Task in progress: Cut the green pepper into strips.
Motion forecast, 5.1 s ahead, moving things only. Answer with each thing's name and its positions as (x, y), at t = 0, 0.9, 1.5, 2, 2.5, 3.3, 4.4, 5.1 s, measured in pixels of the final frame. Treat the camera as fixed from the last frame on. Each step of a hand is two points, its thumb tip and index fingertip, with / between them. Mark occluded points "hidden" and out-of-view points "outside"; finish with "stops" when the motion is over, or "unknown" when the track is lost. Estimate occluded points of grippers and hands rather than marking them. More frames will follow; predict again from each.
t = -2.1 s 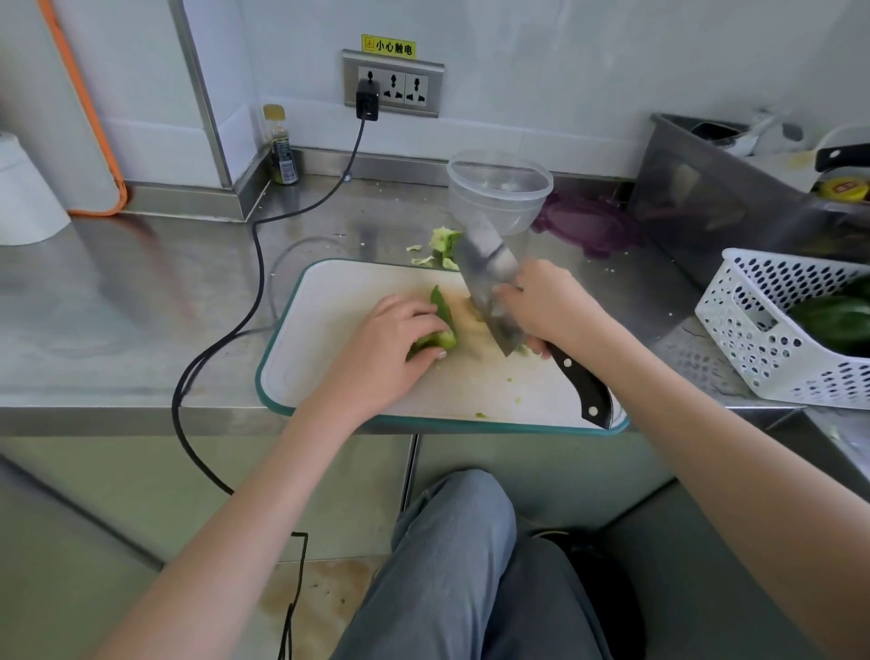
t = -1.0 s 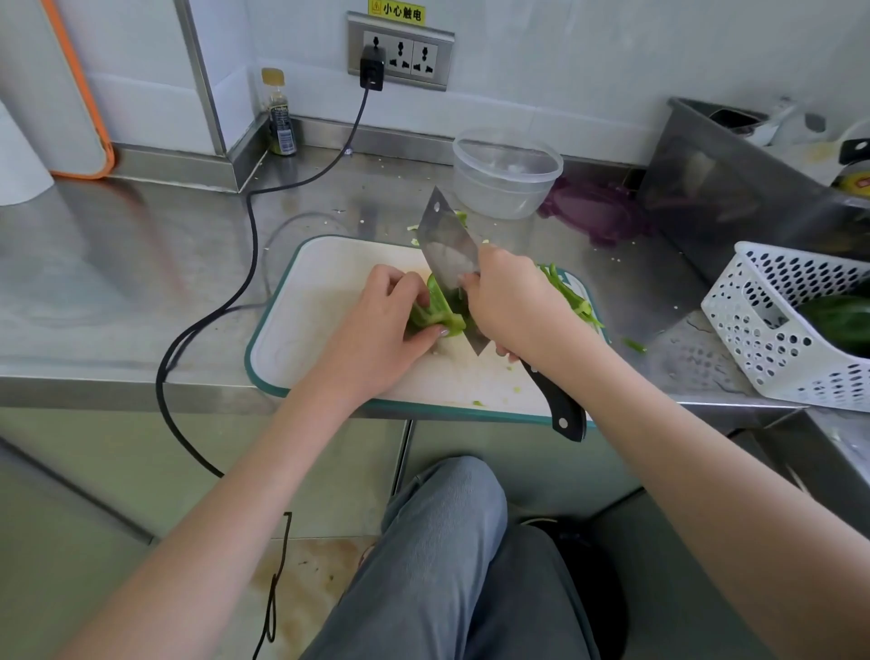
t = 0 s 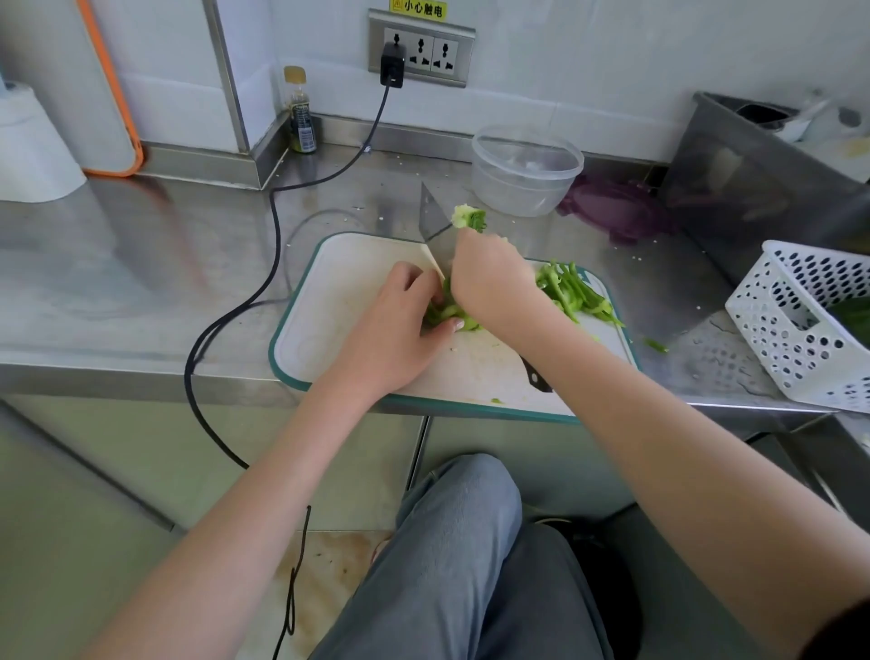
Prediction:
steel cleaver with black handle: (443, 248) (521, 281) (530, 289) (498, 277) (473, 286) (463, 273) (523, 255) (513, 268)
left hand: (455, 322)/(439, 307) (445, 310)/(442, 302) (449, 308)/(444, 302) (461, 325)/(450, 318) (462, 326)/(445, 323) (460, 329)/(444, 325) (456, 307)/(444, 310) (449, 303)/(436, 312)
right hand: (466, 267)/(464, 252) (528, 274)/(538, 280) (539, 278)/(537, 288) (511, 270)/(499, 280) (477, 298)/(494, 305) (485, 285)/(497, 267) (527, 245)/(533, 258) (517, 257)/(514, 273)

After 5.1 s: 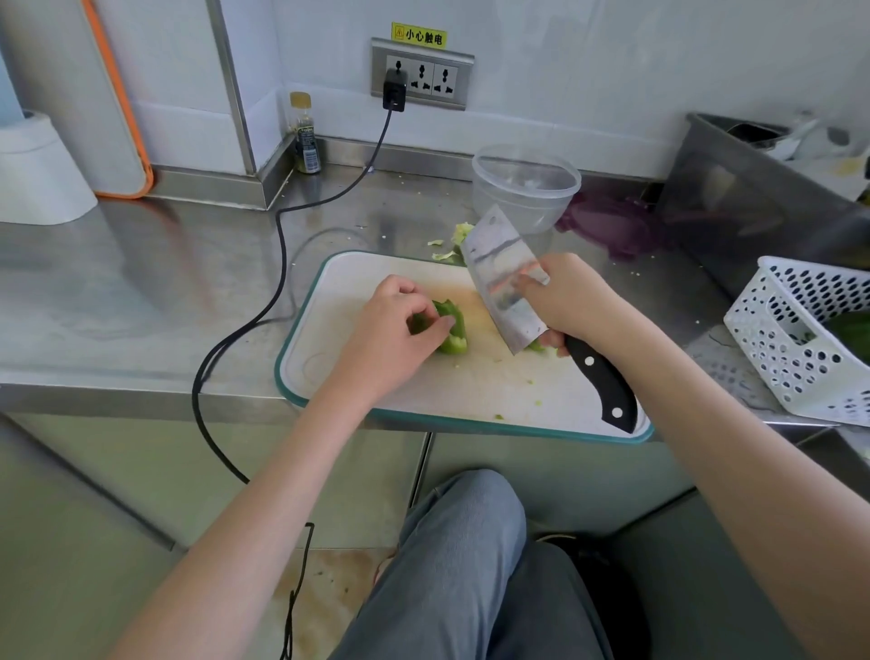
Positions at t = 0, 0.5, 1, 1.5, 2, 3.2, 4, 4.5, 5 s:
steel cleaver with black handle: (514, 286) (485, 297) (460, 292) (437, 275) (505, 297) (478, 298) (473, 296) (462, 299) (450, 291)
left hand: (451, 321)/(439, 330) (455, 324)/(438, 315) (460, 329)/(438, 315) (453, 334)/(436, 318) (429, 329)/(438, 306) (466, 331)/(445, 303) (472, 347)/(434, 324) (476, 359)/(440, 303) (477, 355)/(448, 321)
right hand: (517, 275)/(514, 290) (493, 282)/(492, 292) (477, 319)/(478, 313) (455, 286)/(451, 294) (518, 293)/(524, 306) (479, 285)/(496, 293) (473, 283)/(488, 291) (478, 300)/(483, 306) (466, 294)/(474, 308)

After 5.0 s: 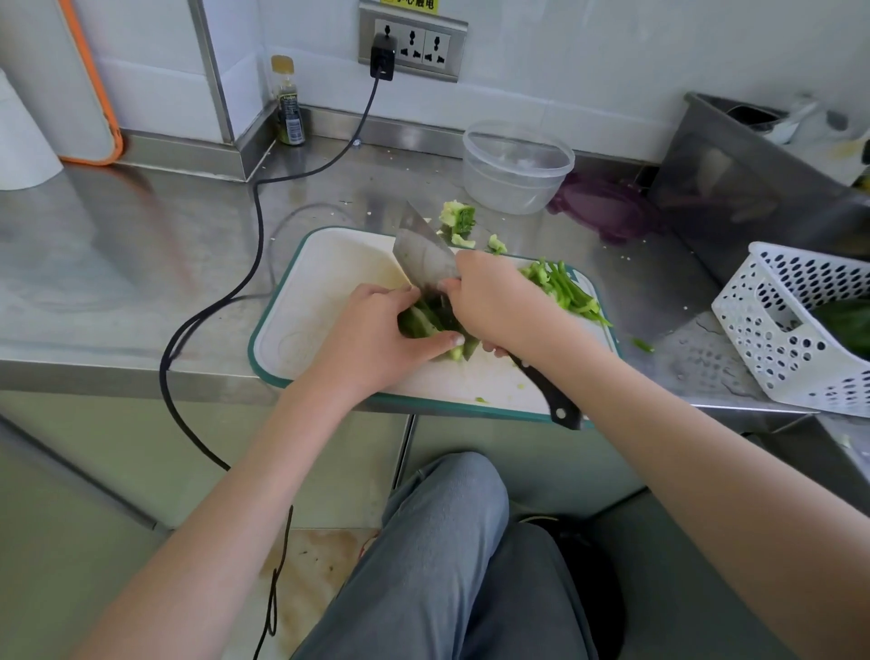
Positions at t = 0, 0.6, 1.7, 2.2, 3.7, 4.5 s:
steel cleaver with black handle: (434, 269) (471, 280) (491, 293) (492, 297) (443, 276) (497, 269)
green pepper piece: (427, 323) (419, 319) (421, 321) (429, 321) (432, 319) (453, 320)
left hand: (459, 336)/(432, 300) (453, 341)/(424, 293) (429, 346)/(431, 328) (431, 345)/(432, 331) (433, 337)/(432, 323) (447, 341)/(448, 326)
right hand: (450, 272)/(458, 287) (485, 266)/(498, 281) (512, 328)/(534, 317) (504, 306)/(522, 334) (464, 290)/(477, 318) (517, 266)/(537, 302)

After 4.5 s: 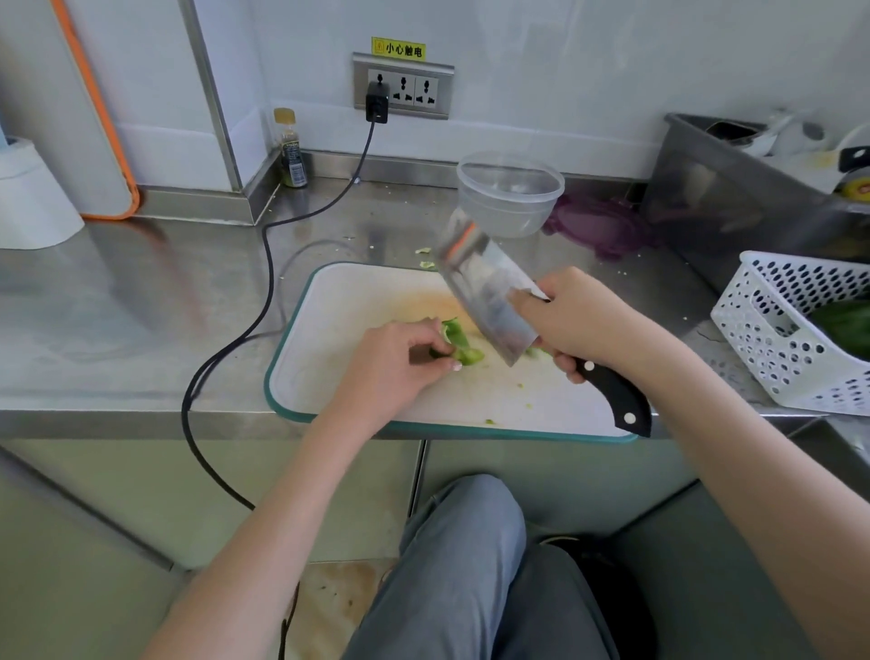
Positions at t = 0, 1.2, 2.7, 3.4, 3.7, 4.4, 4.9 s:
steel cleaver with black handle: (498, 294) (455, 293) (482, 300) (468, 307) (449, 291) (461, 301) (486, 293)
right hand: (516, 290)/(538, 324) (477, 301)/(481, 325) (499, 293)/(522, 323) (488, 310)/(498, 340) (472, 299)/(481, 325) (478, 306)/(492, 325) (502, 291)/(519, 321)

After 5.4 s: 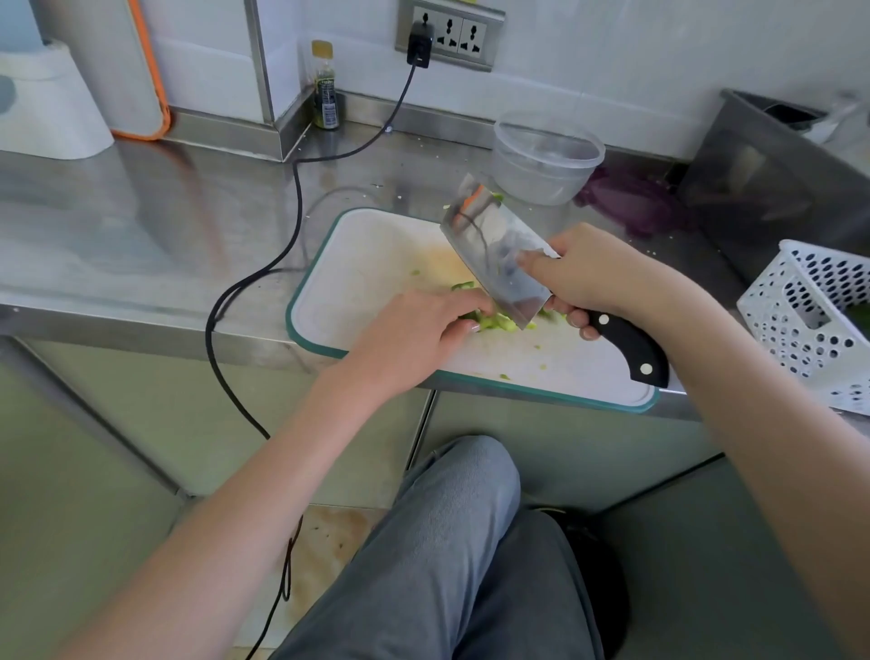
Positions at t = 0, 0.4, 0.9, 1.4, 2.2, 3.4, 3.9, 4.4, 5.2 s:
steel cleaver with black handle: (507, 259) (503, 268) (498, 264) (466, 244) (519, 305) (513, 285) (502, 286) (480, 264) (552, 288)
green pepper piece: (483, 312) (485, 319) (485, 321) (480, 315) (494, 324) (492, 328) (492, 330) (489, 323) (487, 322)
left hand: (471, 318)/(490, 309) (457, 323)/(486, 320) (449, 330)/(483, 319) (445, 329)/(488, 311) (456, 337)/(483, 322) (451, 334)/(472, 333) (455, 336)/(468, 340) (450, 329)/(466, 333) (448, 331)/(467, 332)
right hand: (518, 254)/(543, 285) (515, 265)/(536, 295) (519, 274)/(524, 302) (491, 266)/(496, 287) (538, 313)/(570, 348) (530, 284)/(552, 319) (518, 295)/(532, 327) (501, 280)/(513, 310) (571, 291)/(607, 324)

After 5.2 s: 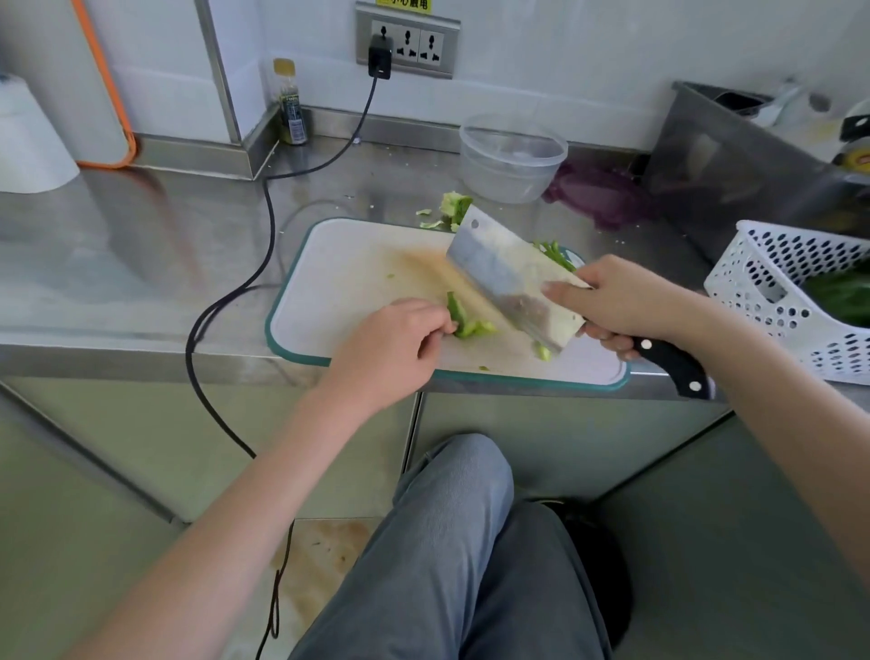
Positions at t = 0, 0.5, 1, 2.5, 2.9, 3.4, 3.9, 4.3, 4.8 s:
steel cleaver with black handle: (523, 283) (515, 262) (486, 272) (485, 286) (477, 280) (455, 262) (514, 266) (495, 274) (493, 272)
green pepper piece: (465, 321) (467, 321) (466, 325) (468, 334) (471, 332) (478, 333) (474, 327) stops
left hand: (428, 333)/(446, 333) (434, 334)/(449, 335) (431, 335)/(447, 339) (427, 339)/(442, 346) (430, 337)/(447, 343) (431, 338)/(450, 332) (427, 337)/(463, 327) (430, 342)/(461, 337) (432, 344)/(461, 340)
right hand: (542, 285)/(579, 314) (528, 257)/(553, 289) (503, 269)/(533, 302) (500, 284)/(517, 316) (488, 287)/(505, 316) (474, 274)/(486, 293) (531, 263)/(554, 292) (511, 272)/(541, 295) (507, 268)/(535, 295)

